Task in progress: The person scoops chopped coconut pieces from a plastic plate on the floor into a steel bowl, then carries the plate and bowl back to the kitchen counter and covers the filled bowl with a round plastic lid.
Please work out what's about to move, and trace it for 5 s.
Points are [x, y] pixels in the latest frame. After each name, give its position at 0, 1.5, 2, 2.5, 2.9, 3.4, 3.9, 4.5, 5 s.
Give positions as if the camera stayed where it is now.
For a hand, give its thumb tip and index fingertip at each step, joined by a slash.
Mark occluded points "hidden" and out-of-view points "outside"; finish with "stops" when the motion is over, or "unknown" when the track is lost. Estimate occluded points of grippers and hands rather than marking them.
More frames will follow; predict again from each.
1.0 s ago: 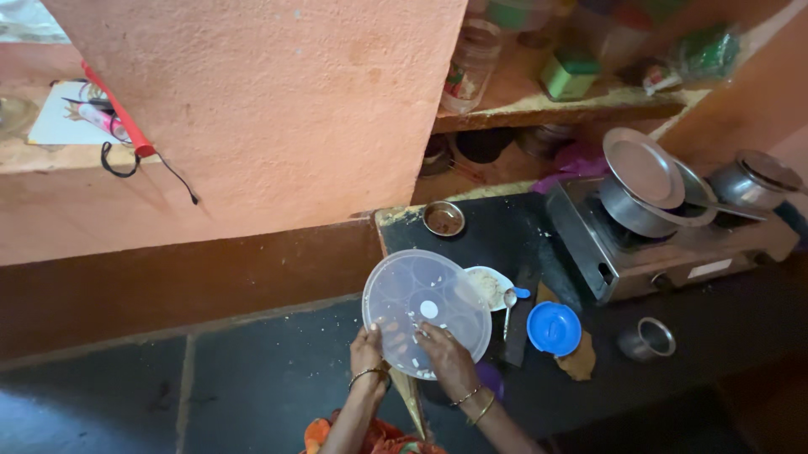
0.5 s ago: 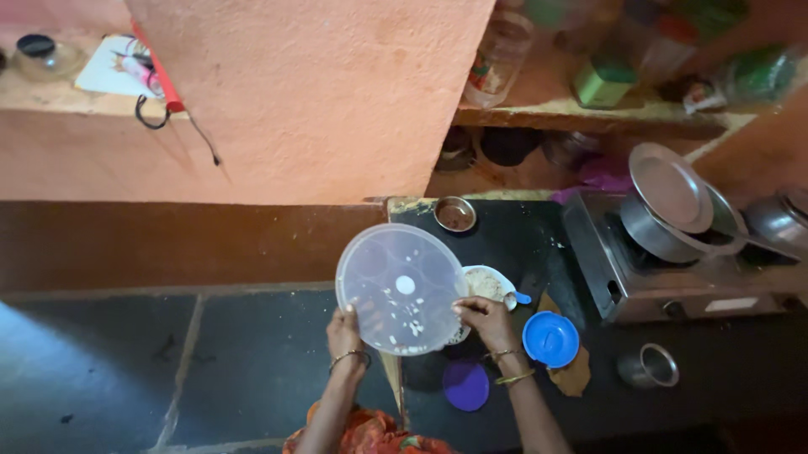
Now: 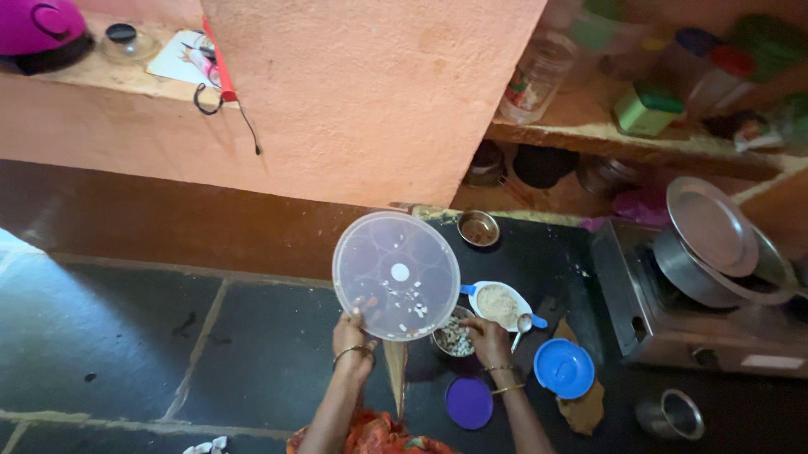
round translucent plastic lid: [396, 275] [461, 290] [462, 310] [459, 329] [466, 325] [494, 309] [488, 312] [547, 290] [597, 349]
left hand: [356, 310]/[363, 299] [422, 308]/[423, 302] [419, 303]/[423, 304] [420, 300]/[424, 298] [424, 302]/[428, 305] [435, 309]/[441, 303] [450, 326]/[461, 312] [452, 327]/[449, 318] [456, 350]/[446, 294]
right hand: [468, 326]/[466, 319] [503, 323]/[511, 310] [503, 321]/[507, 313] [498, 325]/[494, 323] [495, 333]/[497, 326] [499, 323]/[504, 318] [501, 327]/[502, 320] [524, 333]/[529, 327] [581, 408]/[593, 400]

